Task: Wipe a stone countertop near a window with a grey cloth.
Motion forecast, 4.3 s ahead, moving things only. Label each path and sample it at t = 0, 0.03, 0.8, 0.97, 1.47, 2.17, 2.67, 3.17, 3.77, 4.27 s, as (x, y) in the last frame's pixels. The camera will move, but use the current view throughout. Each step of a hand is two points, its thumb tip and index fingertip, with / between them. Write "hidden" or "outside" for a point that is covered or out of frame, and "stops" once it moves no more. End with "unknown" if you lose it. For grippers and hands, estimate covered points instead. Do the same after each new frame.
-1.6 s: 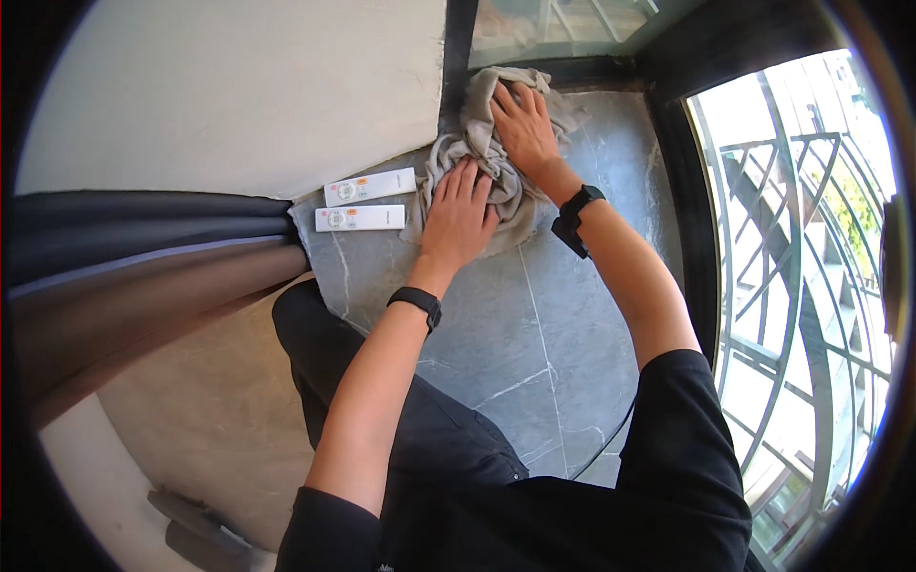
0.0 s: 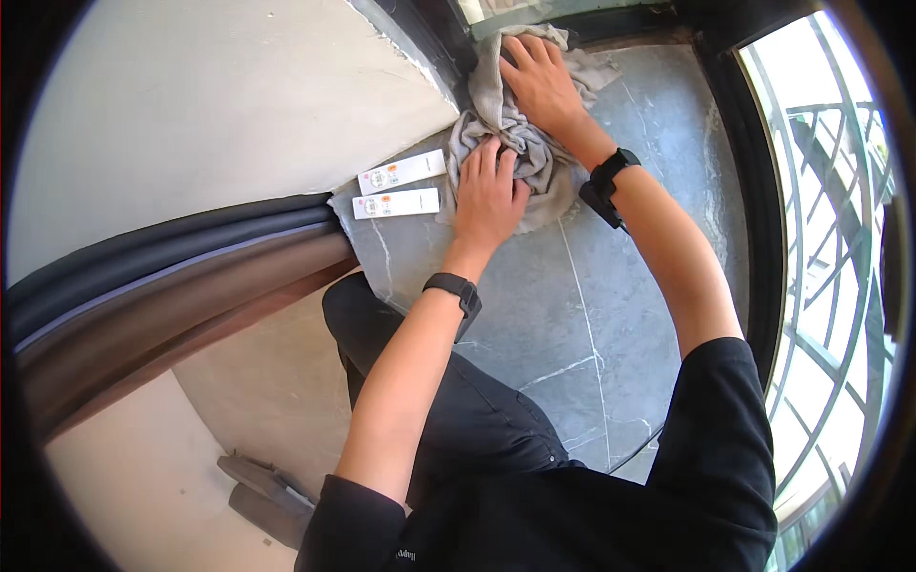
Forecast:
grey cloth: (515, 132) (514, 132) (520, 132) (521, 130) (522, 130) (520, 130) (520, 128) (518, 130) (524, 160) (535, 281)
left hand: (517, 179)/(511, 151) (517, 179)/(511, 151) (515, 177)/(511, 150) (520, 176)/(514, 148) (521, 175)/(514, 148) (520, 173)/(514, 147) (520, 173)/(513, 147) (520, 172)/(513, 146) (514, 178)/(500, 138) (520, 271)/(516, 202)
right hand: (516, 80)/(496, 55) (516, 80)/(496, 55) (512, 75)/(496, 55) (515, 74)/(496, 55) (519, 74)/(498, 54) (515, 75)/(500, 59) (514, 74)/(500, 59) (513, 73)/(499, 57) (509, 83)/(498, 55) (546, 238)/(550, 196)

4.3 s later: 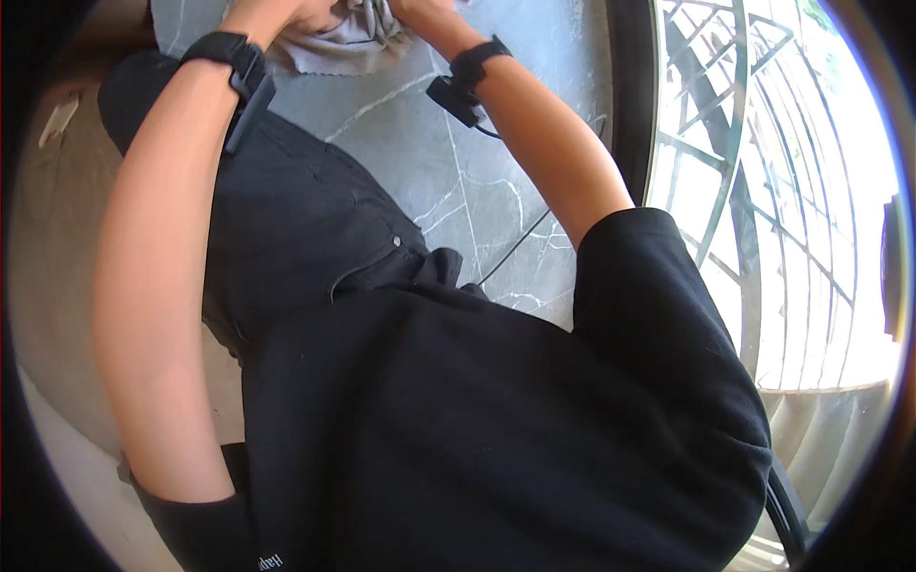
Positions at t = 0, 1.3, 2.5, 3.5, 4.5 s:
grey cloth: (351, 34) outside outside outside outside
left hand: (331, 30)/outside outside outside outside outside

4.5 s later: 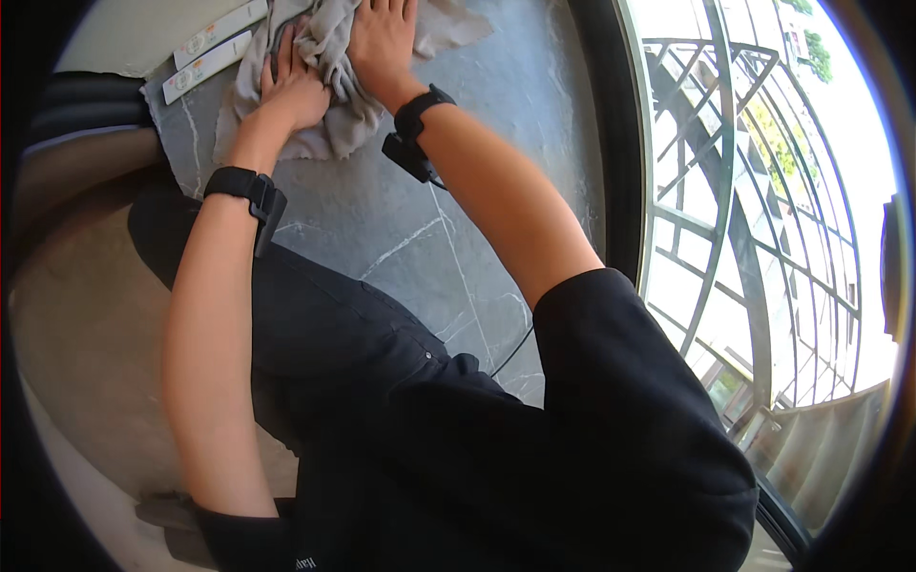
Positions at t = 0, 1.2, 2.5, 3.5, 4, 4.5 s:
grey cloth: (336, 64) (337, 50) (338, 29) (356, 21) (373, 7) outside
left hand: (320, 86)/(313, 36) (323, 72)/(314, 43) (344, 58)/(324, 30) (354, 52)/(336, 28) (361, 50)/(341, 20) (381, 31)/(374, 7)
right hand: (354, 14)/outside (354, 0)/outside outside outside outside outside

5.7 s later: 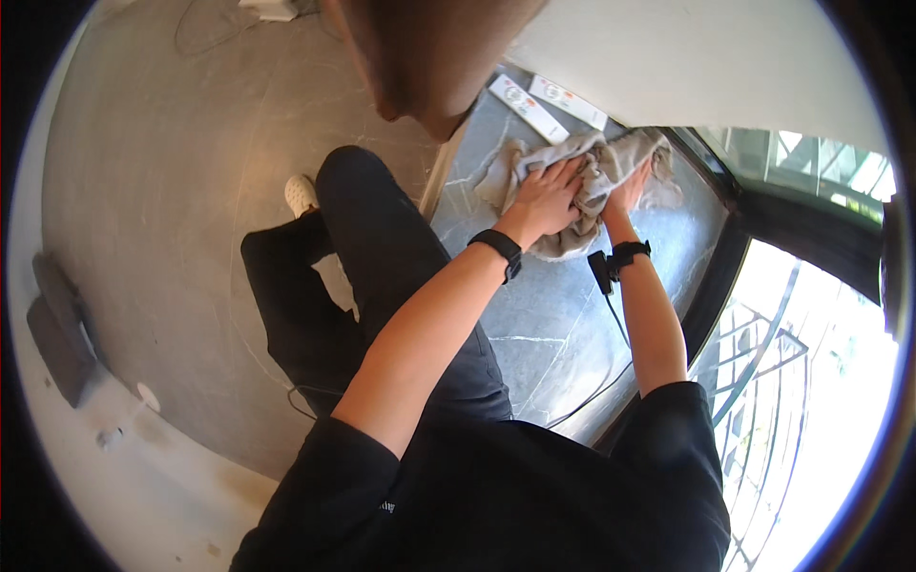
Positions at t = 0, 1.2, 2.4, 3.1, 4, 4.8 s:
grey cloth: (591, 183) (591, 182) (572, 174) (570, 185) (604, 184) (620, 186)
left hand: (576, 214)/(583, 172) (577, 215)/(584, 172) (561, 206)/(569, 166) (554, 187)/(568, 156) (624, 186)/(649, 169) (615, 184)/(638, 163)
right hand: (602, 157)/(637, 141) (614, 149)/(644, 133) (607, 138)/(636, 125) (642, 145)/(661, 130) (714, 175)/(724, 179) (699, 163)/(713, 171)

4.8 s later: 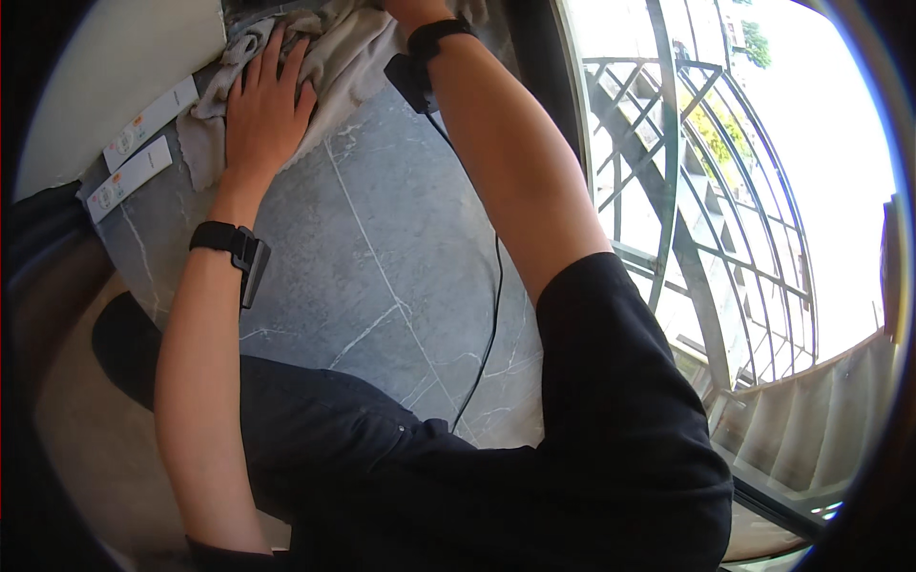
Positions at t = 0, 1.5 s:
grey cloth: (326, 69) (301, 101)
left hand: (303, 80)/(304, 35) (317, 170)/(309, 106)
right hand: outside (315, 13)/outside

